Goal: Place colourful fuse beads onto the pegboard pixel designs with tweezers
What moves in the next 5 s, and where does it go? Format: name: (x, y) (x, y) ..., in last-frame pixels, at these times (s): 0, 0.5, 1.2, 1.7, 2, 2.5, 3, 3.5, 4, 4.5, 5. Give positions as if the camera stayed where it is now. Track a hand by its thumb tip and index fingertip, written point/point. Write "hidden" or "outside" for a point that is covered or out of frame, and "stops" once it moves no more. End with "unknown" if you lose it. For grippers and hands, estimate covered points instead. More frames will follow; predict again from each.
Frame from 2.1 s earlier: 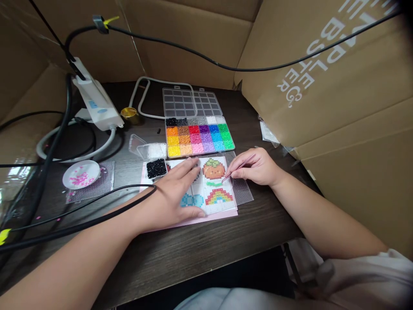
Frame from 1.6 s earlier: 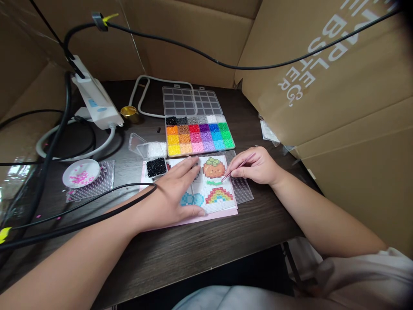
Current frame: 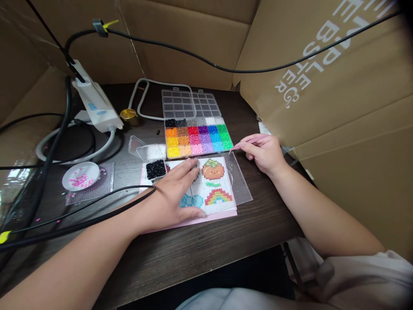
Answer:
right hand: (238, 144)/(236, 147) (238, 144)/(236, 147) (241, 140)/(241, 144) (241, 144)/(240, 149) (237, 152)/(235, 155) stops

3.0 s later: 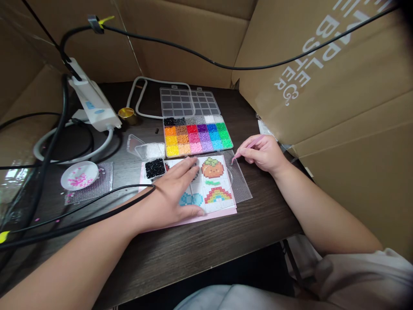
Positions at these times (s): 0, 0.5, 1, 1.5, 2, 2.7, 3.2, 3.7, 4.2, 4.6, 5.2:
pink tweezers: (248, 145) (248, 144) (248, 145) (248, 145) (248, 145) (249, 133) (250, 146) (236, 165) (236, 165) (236, 164) (253, 132)
right hand: (236, 152)/(236, 155) (237, 152)/(236, 155) (237, 152)/(236, 155) (237, 152)/(236, 155) (237, 152)/(236, 155) (236, 132)/(234, 138) (239, 150)/(236, 152) (226, 175)/(225, 174) (225, 175)/(224, 174) (226, 175)/(224, 174) (242, 131)/(243, 138)

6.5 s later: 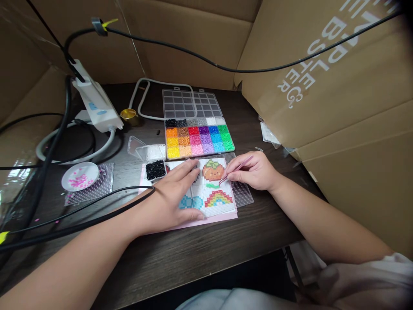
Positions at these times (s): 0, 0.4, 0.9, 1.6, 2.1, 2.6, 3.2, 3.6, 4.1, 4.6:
pink tweezers: (236, 168) (236, 168) (253, 137) (253, 136) (236, 168) (235, 169) (248, 143) (251, 137) (240, 163) (233, 170)
right hand: (225, 179)/(223, 178) (225, 179)/(224, 177) (243, 139)/(242, 143) (241, 135)/(243, 140) (226, 179)/(224, 178) (225, 180)/(223, 178) (239, 144)/(239, 148) (239, 135)/(242, 140) (229, 171)/(226, 169) (224, 181)/(221, 178)

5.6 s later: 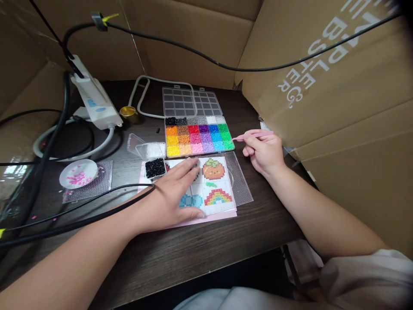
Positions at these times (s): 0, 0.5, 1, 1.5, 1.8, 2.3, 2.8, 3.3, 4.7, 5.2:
pink tweezers: (252, 135) (251, 136) (236, 167) (233, 169) (233, 169) (246, 150) (251, 137) (242, 155) (232, 170) (232, 171)
right hand: (241, 134)/(243, 141) (240, 133)/(243, 138) (225, 175)/(222, 172) (223, 179)/(221, 177) (222, 180)/(220, 179) (232, 157)/(230, 158) (238, 134)/(240, 141) (230, 160)/(228, 160) (222, 180)/(219, 177) (222, 180)/(220, 178)

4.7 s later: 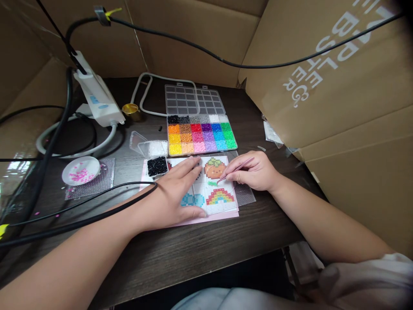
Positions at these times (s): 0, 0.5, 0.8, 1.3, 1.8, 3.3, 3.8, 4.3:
pink tweezers: (235, 170) (235, 170) (235, 169) (248, 141) (255, 132) (243, 153) (256, 133) (237, 163)
right hand: (224, 179)/(222, 177) (224, 180)/(222, 177) (225, 179)/(222, 176) (239, 143)/(238, 147) (245, 128)/(247, 133) (232, 157)/(230, 158) (242, 130)/(244, 136) (225, 173)/(224, 173)

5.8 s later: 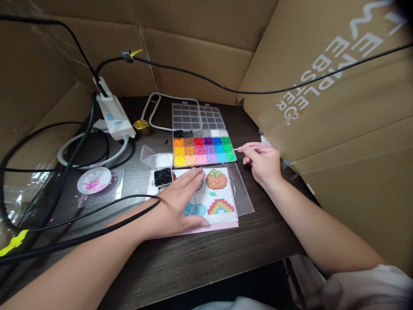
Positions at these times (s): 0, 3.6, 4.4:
pink tweezers: (253, 147) (246, 164) (236, 180)
left hand: (206, 223)/(204, 174) outside/(264, 283) (268, 298)/(232, 291)
right hand: (241, 146)/(241, 153) (233, 166)/(231, 164) (225, 190)/(222, 188)

